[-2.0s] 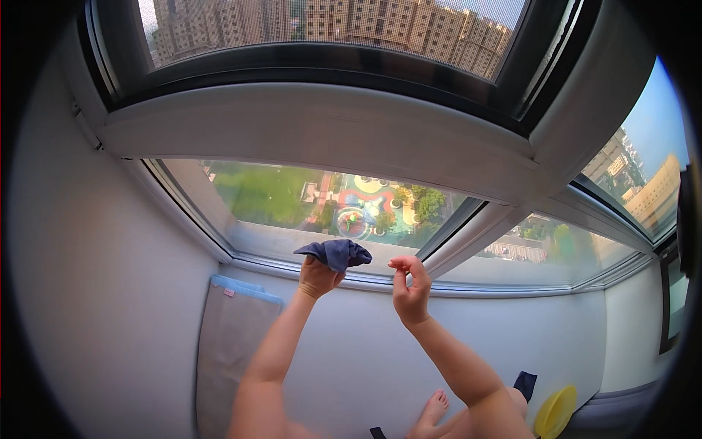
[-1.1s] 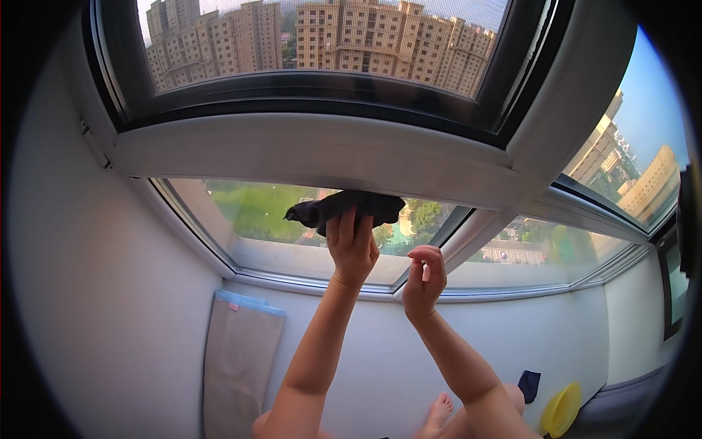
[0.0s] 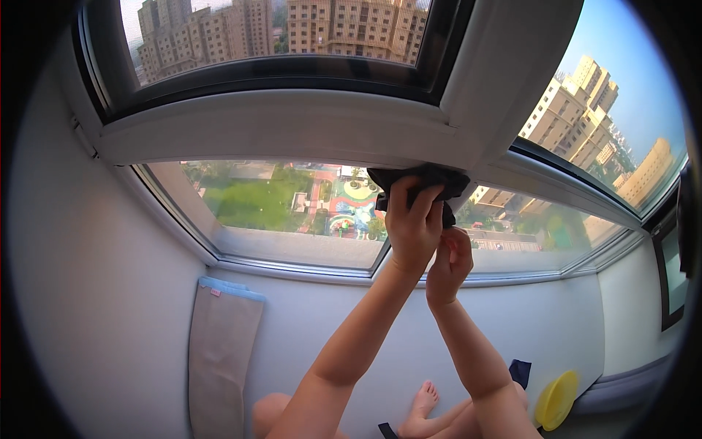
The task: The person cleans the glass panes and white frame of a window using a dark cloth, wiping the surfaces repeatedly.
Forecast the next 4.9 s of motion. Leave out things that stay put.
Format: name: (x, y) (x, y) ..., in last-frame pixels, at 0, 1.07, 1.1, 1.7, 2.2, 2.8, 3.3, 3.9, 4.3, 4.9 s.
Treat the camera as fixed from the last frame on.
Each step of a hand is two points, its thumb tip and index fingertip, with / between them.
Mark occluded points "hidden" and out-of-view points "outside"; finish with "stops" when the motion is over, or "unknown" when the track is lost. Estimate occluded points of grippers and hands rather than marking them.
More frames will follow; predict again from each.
dark blue cloth: (421, 184) (404, 236) (409, 231) (374, 248) (237, 215) (192, 221) (232, 233) (282, 222) hidden hidden
left hand: (433, 200)/(436, 189) (417, 245)/(427, 234) (422, 242)/(433, 229) (399, 248)/(400, 237) (246, 213)/(234, 204) (205, 207)/(188, 208) (249, 227)/(254, 229) (267, 221)/(282, 206) unknown
right hand: (442, 242)/(441, 234) (451, 243)/(449, 236) (451, 243)/(449, 236) (409, 244)/(405, 240) (350, 247)/(342, 240) (302, 257)/(292, 251) (325, 253)/(316, 248) (363, 183)/(352, 160) unknown

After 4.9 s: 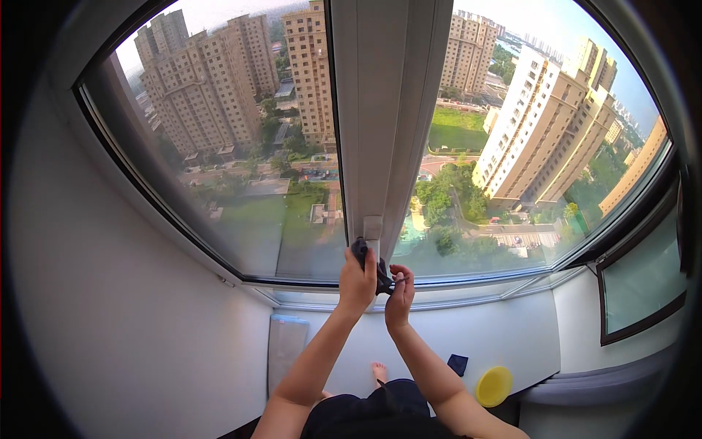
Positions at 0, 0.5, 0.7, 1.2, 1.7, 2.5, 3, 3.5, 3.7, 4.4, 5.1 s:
dark blue cloth: (372, 267) (374, 260) (364, 270) (369, 260) (368, 256) (251, 407) outside outside outside (191, 409) (375, 336)
hinged window sash with handle: (230, 126) (222, 134) (217, 134) (217, 134) (229, 142) (185, 255) (107, 302) (99, 303) (103, 315) (109, 323) (125, 313)
left hand: (371, 251)/(364, 252) (367, 247)/(362, 241) (344, 246)/(349, 243) (356, 246)/(350, 242) (357, 246)/(348, 236) (264, 419)/(250, 407) outside outside outside (200, 384)/(195, 378) (368, 329)/(368, 321)
right hand: (399, 275)/(392, 267) (387, 267)/(378, 262) (389, 270)/(382, 264) (393, 271)/(387, 264) (403, 258)/(397, 252) (306, 351)/(295, 336) (241, 401)/(226, 375) (221, 410)/(197, 384) (212, 411)/(187, 386) (270, 394)/(255, 371) (372, 332)/(375, 313)

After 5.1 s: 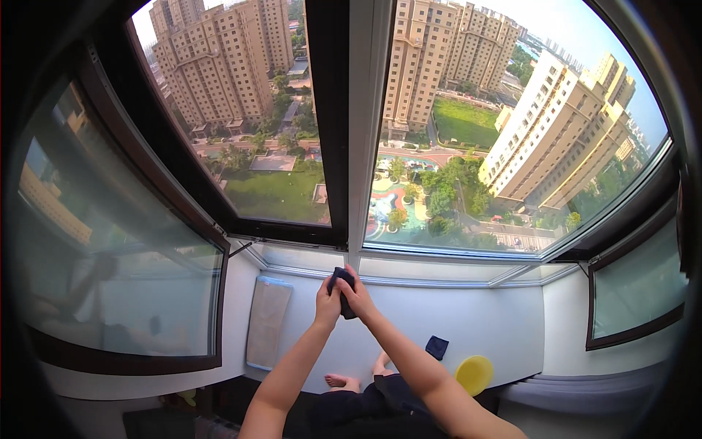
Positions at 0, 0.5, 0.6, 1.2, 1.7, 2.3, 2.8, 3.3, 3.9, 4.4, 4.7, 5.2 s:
dark blue cloth: (343, 289) (470, 160) (449, 157) (410, 184) (493, 181) (489, 230) (427, 261) (430, 259) (375, 258) (373, 265) (417, 257) (447, 261)
left hand: (337, 280)/(338, 273) (398, 224)/(400, 215) (393, 223)/(395, 215) (370, 209)/(376, 206) (388, 228)/(393, 229) (398, 273)/(403, 275) (391, 280)/(395, 282) (382, 277)/(385, 281) (341, 263)/(344, 264) (356, 270)/(359, 271) (373, 272)/(375, 276) (401, 279)/(403, 283)
right hand: (340, 282)/(347, 265) (469, 162)/(481, 155) (436, 164)/(440, 157) (393, 191)/(387, 185) (489, 183)/(497, 178) (488, 231)/(494, 227) (419, 261)/(419, 256) (425, 260)/(434, 256) (363, 258)/(361, 253) (364, 265)/(364, 260) (404, 258)/(412, 254) (437, 259)/(449, 257)

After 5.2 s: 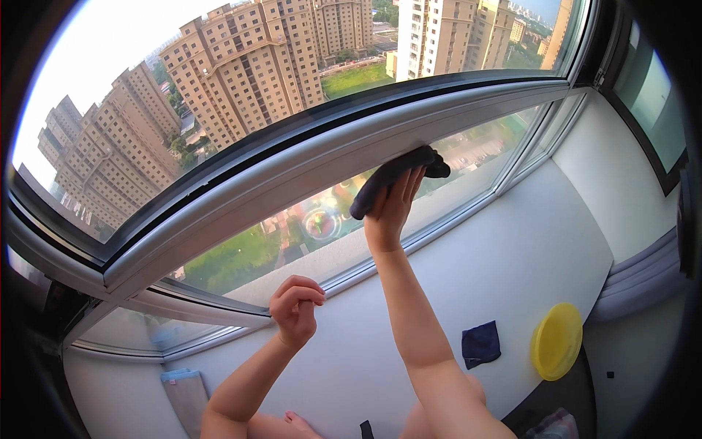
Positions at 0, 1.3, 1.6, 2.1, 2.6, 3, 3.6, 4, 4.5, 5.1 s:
dark blue cloth: (398, 175) (386, 233) (291, 253) (236, 278) (282, 306) (348, 284) (283, 320) (369, 270) (393, 217) (407, 210)
left hand: (305, 294)/(316, 299) (246, 327)/(254, 332) (235, 328)/(239, 330) (232, 341)/(234, 343) (236, 355)/(235, 355) (246, 346)/(246, 346) (246, 336)/(244, 334) (266, 327)/(268, 329) (314, 287)/(317, 288) (320, 277)/(323, 277)
right hand: (369, 185)/(397, 162) (373, 233)/(393, 223) (269, 274)/(272, 258) (235, 297)/(224, 295) (280, 317)/(274, 315) (351, 281)/(359, 276) (282, 314)/(284, 312) (370, 265)/(371, 262) (377, 228)/(383, 212) (388, 220)/(397, 210)

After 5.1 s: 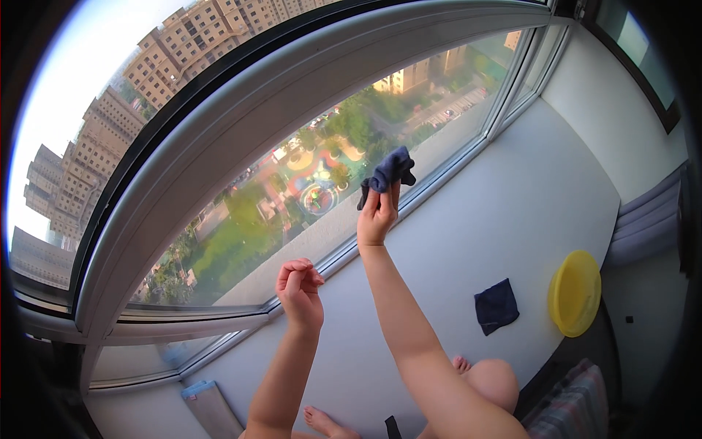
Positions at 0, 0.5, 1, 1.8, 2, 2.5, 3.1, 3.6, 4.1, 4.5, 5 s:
dark blue cloth: (388, 172) (421, 141) (376, 137) (473, 123) (457, 115) (472, 110) (491, 70) (482, 67) (506, 84) (469, 141) (439, 167)
left hand: (302, 268)/(303, 268) (336, 255)/(342, 256) (338, 236)/(351, 233) (398, 201)/(408, 204) (393, 206)/(404, 206) (408, 197)/(422, 194) (410, 189)/(424, 188) (401, 183)/(413, 181) (409, 183)/(423, 183) (413, 176)/(422, 176) (397, 191)/(406, 190)
right hand: (369, 188)/(377, 174) (402, 156)/(408, 142) (363, 157)/(362, 141) (447, 133)/(452, 121) (439, 127)/(445, 114) (458, 120)/(460, 107) (474, 78)/(475, 73) (463, 76)/(467, 73) (493, 87)/(493, 81) (458, 146)/(457, 140) (421, 176)/(426, 162)

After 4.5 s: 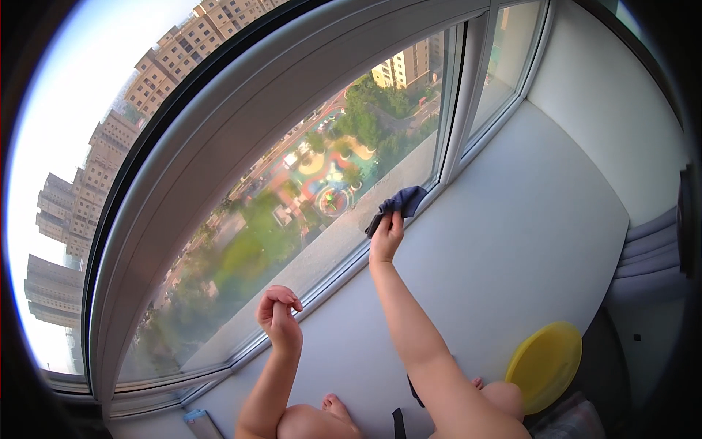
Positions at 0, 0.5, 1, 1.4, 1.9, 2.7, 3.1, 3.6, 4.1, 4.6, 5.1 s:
dark blue cloth: (399, 204) (356, 245) (299, 287) (328, 288) (246, 299) (337, 221) (405, 195) (416, 122) (450, 54) (442, 145) (458, 39)
left hand: (285, 297)/(289, 302) (276, 308)/(279, 312) (254, 329)/(256, 333) (256, 324)/(258, 331) (273, 355)/(277, 357) (302, 306)/(308, 311) (349, 278)/(362, 284) (354, 221)/(367, 225) (375, 221)/(386, 226) (387, 226)/(399, 228) (389, 232)/(400, 235)
right hand: (382, 215)/(383, 205) (335, 259)/(341, 242) (290, 292)/(300, 284) (330, 280)/(335, 278) (237, 311)/(237, 306) (320, 240)/(332, 216) (391, 190)/(406, 177) (388, 133)/(398, 114) (435, 58)/(444, 47) (440, 144)/(443, 135) (436, 57)/(443, 36)

